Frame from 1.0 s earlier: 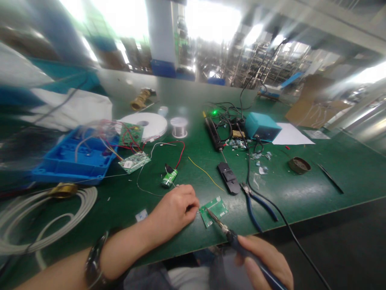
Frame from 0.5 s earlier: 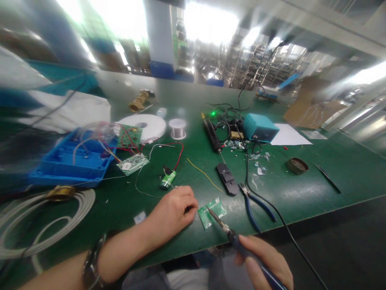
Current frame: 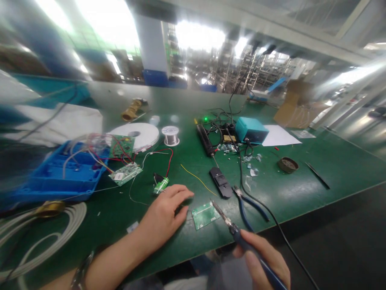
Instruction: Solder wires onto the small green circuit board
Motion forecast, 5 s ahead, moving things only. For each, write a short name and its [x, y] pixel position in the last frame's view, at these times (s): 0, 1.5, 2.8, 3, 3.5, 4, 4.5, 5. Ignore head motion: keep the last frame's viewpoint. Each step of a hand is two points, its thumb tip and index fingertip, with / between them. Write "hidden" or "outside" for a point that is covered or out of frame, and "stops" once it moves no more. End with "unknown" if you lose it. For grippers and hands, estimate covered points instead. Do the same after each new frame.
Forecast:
blue-handled soldering iron: [242, 242] [280, 232] [251, 220] [243, 228] [234, 232] [248, 229] [301, 220] [341, 212]
yellow wire: [198, 179] [202, 182] [194, 196] [163, 207] [168, 217] [165, 203] [183, 198] [302, 151]
left hand: [186, 205]/[194, 197] [212, 193]/[214, 190] [213, 233]/[204, 217] [221, 234]/[218, 231] [215, 242]/[216, 245] [205, 220]/[204, 216] [236, 195]/[232, 191] [300, 157]/[295, 157]
right hand: [250, 254]/[244, 236] [285, 242]/[278, 226] [239, 231]/[247, 225] [232, 239]/[239, 236] [226, 244]/[231, 238] [241, 240]/[240, 235] [308, 225]/[303, 213] [353, 224]/[343, 214]

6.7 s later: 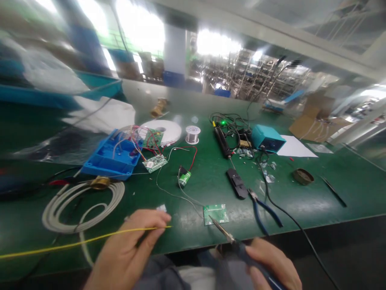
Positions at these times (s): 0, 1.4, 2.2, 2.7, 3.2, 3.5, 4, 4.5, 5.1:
blue-handled soldering iron: [244, 253] [264, 242] [263, 240] [262, 240] [261, 240] [261, 241] [261, 240] [264, 240] [265, 240]
yellow wire: hidden [209, 182] [212, 186] [213, 186] [214, 186] [215, 188] [214, 187] [213, 188] [217, 173]
right hand: [255, 267]/[252, 252] [268, 251]/[265, 238] [267, 247]/[264, 235] [265, 248]/[262, 235] [264, 248]/[262, 235] [264, 248]/[262, 234] [265, 249]/[263, 235] [266, 247]/[264, 234] [269, 249]/[266, 235]

